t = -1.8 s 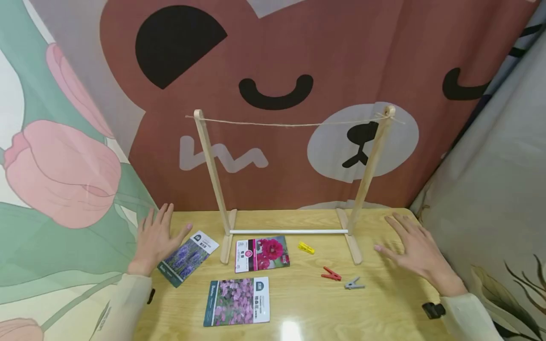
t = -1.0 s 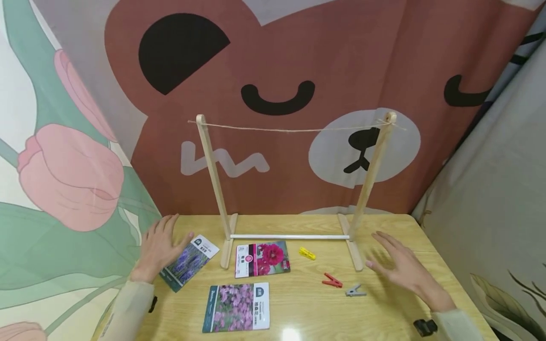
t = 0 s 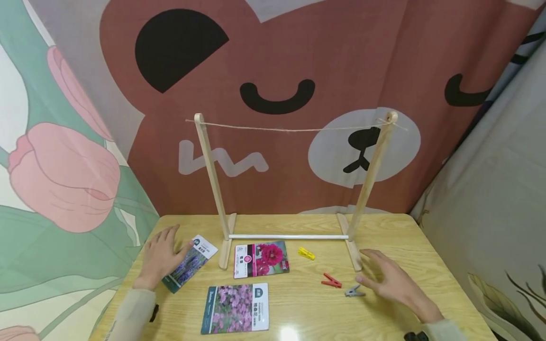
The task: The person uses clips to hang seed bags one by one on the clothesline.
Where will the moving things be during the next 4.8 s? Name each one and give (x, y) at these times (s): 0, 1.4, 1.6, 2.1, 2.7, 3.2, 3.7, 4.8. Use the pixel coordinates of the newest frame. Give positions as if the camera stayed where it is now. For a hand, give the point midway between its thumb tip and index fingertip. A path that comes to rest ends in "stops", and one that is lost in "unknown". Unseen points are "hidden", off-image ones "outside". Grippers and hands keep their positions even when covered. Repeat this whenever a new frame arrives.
left hand: (186, 234) (191, 242) (191, 244) (189, 249) (187, 252) (188, 253) (185, 250) (181, 249)
right hand: (361, 263) (354, 284) (354, 287) stops

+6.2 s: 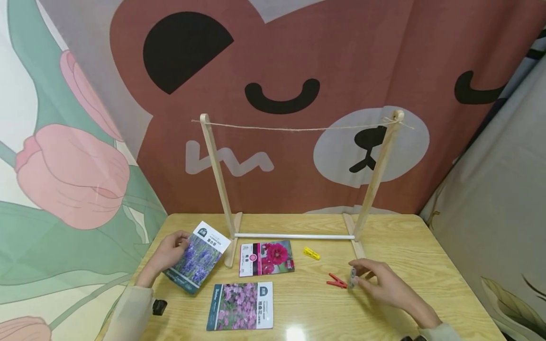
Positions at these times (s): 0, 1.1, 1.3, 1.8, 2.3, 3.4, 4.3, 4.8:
lavender seed packet: (197, 257) (208, 249) (211, 247) (215, 245) (213, 238) (214, 230) (219, 220) (223, 214)
gray clothespin: (352, 278) (344, 263) (341, 262) (332, 255) (322, 250) (310, 235) (305, 219) (305, 209)
left hand: (192, 240) (197, 236) (198, 236) (200, 235) (197, 231) (198, 222) (202, 213) (207, 206)
right hand: (353, 273) (343, 263) (341, 261) (332, 255) (322, 250) (311, 235) (306, 219) (306, 209)

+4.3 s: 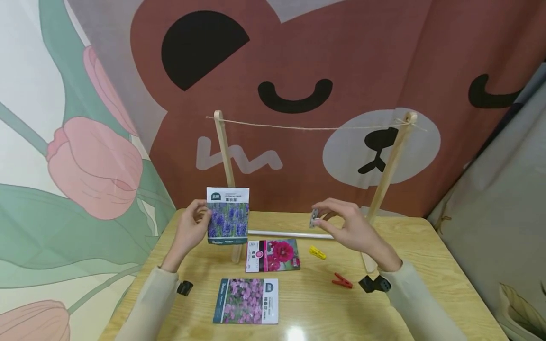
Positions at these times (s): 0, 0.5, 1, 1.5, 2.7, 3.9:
lavender seed packet: (228, 216) (232, 210) (233, 206) (234, 205) (241, 203) (241, 197)
gray clothespin: (314, 218) (314, 208) (309, 201) (307, 194) (302, 185) (290, 171)
left hand: (212, 208) (216, 202) (219, 199) (219, 197) (224, 195) (225, 188)
right hand: (315, 218) (315, 208) (312, 200) (308, 194) (303, 183) (291, 170)

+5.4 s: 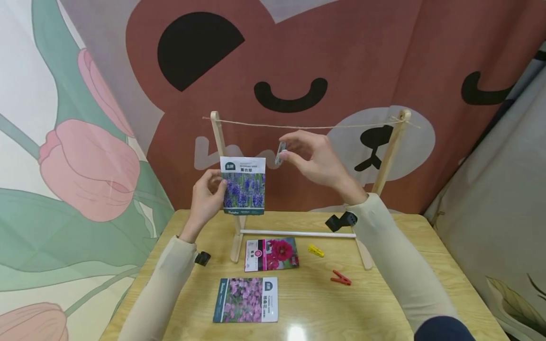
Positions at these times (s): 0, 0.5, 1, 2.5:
lavender seed packet: (243, 186) (243, 181) (244, 178) (245, 168)
gray clothespin: (280, 152) (277, 147) (273, 145) (260, 135)
left hand: (227, 178) (226, 173) (227, 170) (228, 160)
right hand: (281, 150) (279, 143) (274, 140) (260, 127)

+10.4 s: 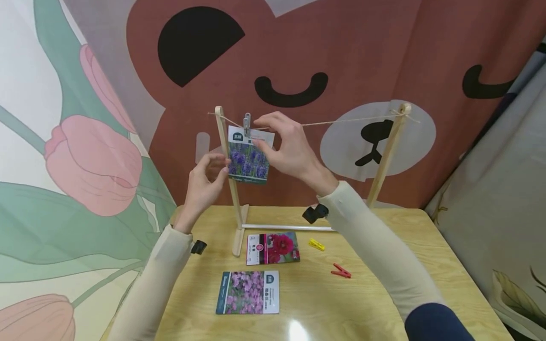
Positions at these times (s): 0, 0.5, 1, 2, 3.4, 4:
left hand: (229, 163) (235, 176) (234, 188) (247, 209) (256, 243) (259, 252)
right hand: (255, 133) (271, 148) (285, 165) (306, 194) (324, 231) (328, 242)

